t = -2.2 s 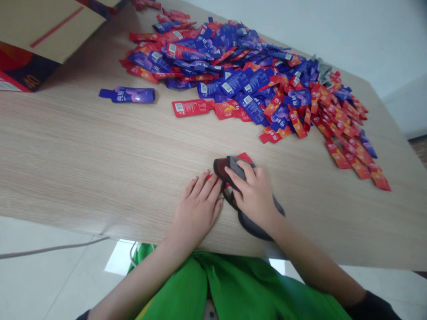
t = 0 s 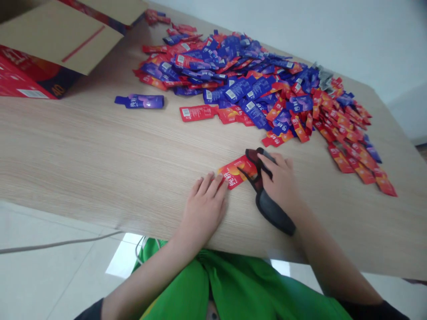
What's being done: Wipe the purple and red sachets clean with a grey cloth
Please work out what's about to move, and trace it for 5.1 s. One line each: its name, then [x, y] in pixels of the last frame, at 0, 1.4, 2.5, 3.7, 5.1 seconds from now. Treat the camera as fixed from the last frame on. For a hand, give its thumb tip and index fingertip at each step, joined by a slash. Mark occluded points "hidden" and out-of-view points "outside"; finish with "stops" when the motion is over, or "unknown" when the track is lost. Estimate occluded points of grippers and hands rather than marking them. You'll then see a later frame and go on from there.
grey cloth: [270, 194] [261, 211] [244, 183] [251, 202] [284, 187]
red sachet: [235, 172] [221, 180] [217, 178] [221, 174] [283, 100]
left hand: [225, 198]/[227, 183] [208, 188]/[212, 173] [213, 202]/[215, 187] [210, 203]/[216, 188] unknown
right hand: [266, 169]/[258, 155] [254, 189]/[244, 175] [227, 172]/[219, 162] [242, 188]/[229, 177] [295, 88]/[299, 90]

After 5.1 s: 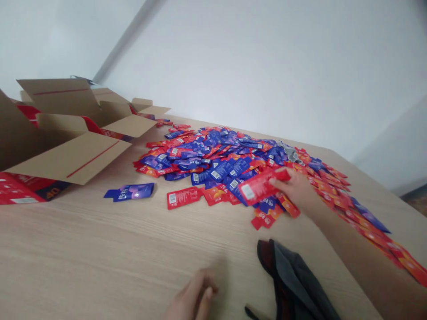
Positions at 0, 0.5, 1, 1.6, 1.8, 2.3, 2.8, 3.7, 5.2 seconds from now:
grey cloth: [297, 283] [297, 283] [297, 283] [297, 283] [322, 319] [253, 255] [246, 248] [269, 281] [319, 302]
red sachet: [262, 186] [269, 152] [276, 155] stops
purple sachet: [238, 190] [238, 190] [240, 197] [212, 283] [218, 279] [216, 273] [212, 278] [220, 290] [223, 291]
right hand: [268, 179]/[272, 178] [268, 148]/[279, 140] [237, 194]/[237, 189] [231, 297]/[215, 280] [279, 305]/[272, 268] [241, 281]/[231, 252] [234, 262]/[227, 245] [248, 270]/[240, 254] [284, 268]/[281, 260]

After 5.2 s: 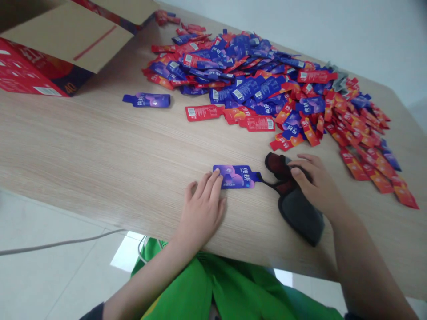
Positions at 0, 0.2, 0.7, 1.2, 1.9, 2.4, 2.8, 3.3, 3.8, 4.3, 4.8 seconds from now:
grey cloth: [297, 201] [297, 204] [310, 218] [265, 213] [248, 206] [269, 209] [277, 211] [258, 206] [262, 205] [275, 209] [285, 203]
purple sachet: [234, 177] [234, 177] [236, 177] [232, 178] [231, 176] [231, 176] [234, 177] [225, 178] [231, 179] [235, 175] [227, 172]
left hand: [223, 198]/[223, 177] [223, 198]/[224, 180] [224, 199]/[226, 180] [224, 200]/[225, 181] [219, 200]/[223, 181] [223, 199]/[224, 180] [223, 200]/[224, 182] [222, 200]/[222, 182] [222, 202]/[229, 186] [222, 204]/[230, 187] [228, 207]/[230, 190]
right hand: [288, 171]/[285, 169] [277, 172]/[282, 160] [294, 181]/[291, 171] [255, 171]/[243, 162] [218, 172]/[212, 169] [246, 167]/[239, 165] [257, 165]/[248, 161] [234, 168]/[225, 165] [235, 172]/[225, 169] [245, 172]/[240, 171] [268, 157]/[262, 154]

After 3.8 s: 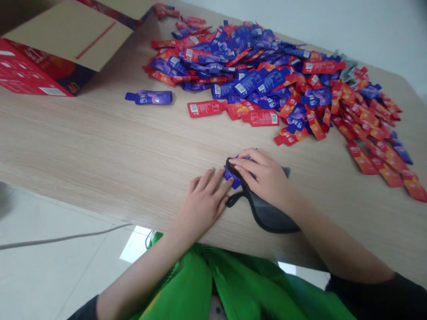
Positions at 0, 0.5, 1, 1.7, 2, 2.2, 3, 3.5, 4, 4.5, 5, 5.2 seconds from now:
grey cloth: [267, 199] [279, 203] [289, 196] [266, 190] [275, 199] [287, 220] [275, 192] [274, 197] [261, 195] [265, 193] [279, 187] [265, 188]
purple sachet: [235, 174] [238, 170] [231, 167] [227, 167] [227, 168] [228, 165] [239, 170] [240, 163] [243, 161] [235, 169] [238, 168] [231, 175]
left hand: [226, 197]/[232, 181] [226, 198]/[233, 183] [232, 202]/[234, 185] [228, 185]/[226, 161] [229, 184]/[224, 160] [229, 185]/[225, 158] [226, 194]/[231, 176] [227, 193]/[229, 179] [227, 194]/[227, 182] [226, 194]/[230, 177] stops
right hand: [239, 167]/[229, 164] [249, 167]/[243, 166] [273, 152]/[266, 148] [233, 153]/[226, 151] [238, 167]/[231, 169] [246, 185]/[239, 190] [267, 150]/[257, 144] [235, 181]/[226, 165] [227, 176]/[220, 163] [237, 169]/[230, 159] [258, 156]/[249, 148] [239, 166]/[228, 156]

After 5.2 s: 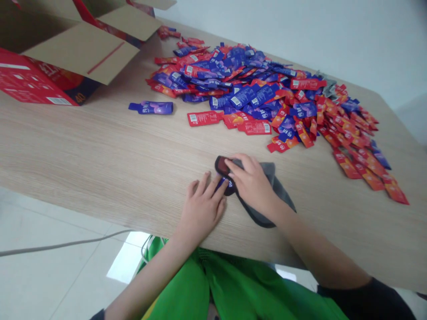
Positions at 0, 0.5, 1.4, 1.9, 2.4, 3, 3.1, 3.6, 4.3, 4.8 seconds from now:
grey cloth: [260, 192] [274, 187] [283, 192] [285, 209] [291, 225] [284, 224] [285, 225] [287, 227] [286, 225] [299, 226]
purple sachet: [228, 180] [234, 174] [234, 178] [230, 178] [227, 177] [226, 176] [227, 176] [227, 177] [226, 177] [230, 174]
left hand: [224, 199]/[228, 184] [224, 199]/[229, 182] [225, 179]/[241, 173] [230, 184]/[223, 171] [230, 184]/[222, 164] [231, 184]/[223, 164] [231, 184]/[223, 164] [232, 186]/[223, 165] [226, 187]/[223, 168] [227, 170]/[223, 160]
right hand: [235, 172]/[225, 162] [251, 160]/[246, 152] [272, 160]/[263, 150] [261, 179]/[250, 171] [261, 191]/[249, 186] [254, 189]/[242, 182] [253, 190]/[241, 184] [255, 190]/[244, 185] [255, 190]/[243, 185] [283, 180]/[274, 173]

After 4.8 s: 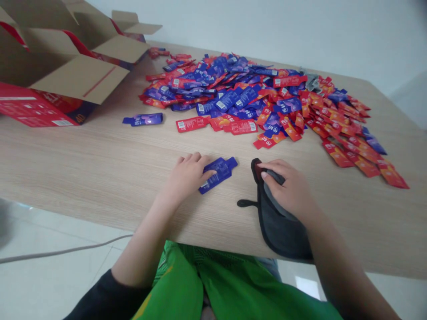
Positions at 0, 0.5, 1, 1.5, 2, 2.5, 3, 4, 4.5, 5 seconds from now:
grey cloth: [282, 216] [229, 188] [253, 185] [224, 191] [254, 186] [256, 180] [236, 184] [241, 184] [236, 180] [250, 180]
purple sachet: [216, 173] [205, 179] [212, 174] [219, 169] [212, 175] [211, 177] [215, 169] [215, 170] [211, 174] [211, 174]
left hand: [212, 170]/[209, 161] [202, 204]/[204, 188] [202, 203]/[205, 186] [203, 204]/[204, 192] [203, 203]/[204, 184] stops
right hand: [264, 173]/[256, 167] [212, 168]/[206, 154] [233, 163]/[223, 153] [197, 184]/[192, 175] [236, 163]/[229, 156] [228, 172]/[222, 165] [206, 179]/[200, 173] [211, 185]/[202, 180] [221, 171]/[218, 168] [229, 167]/[224, 161]

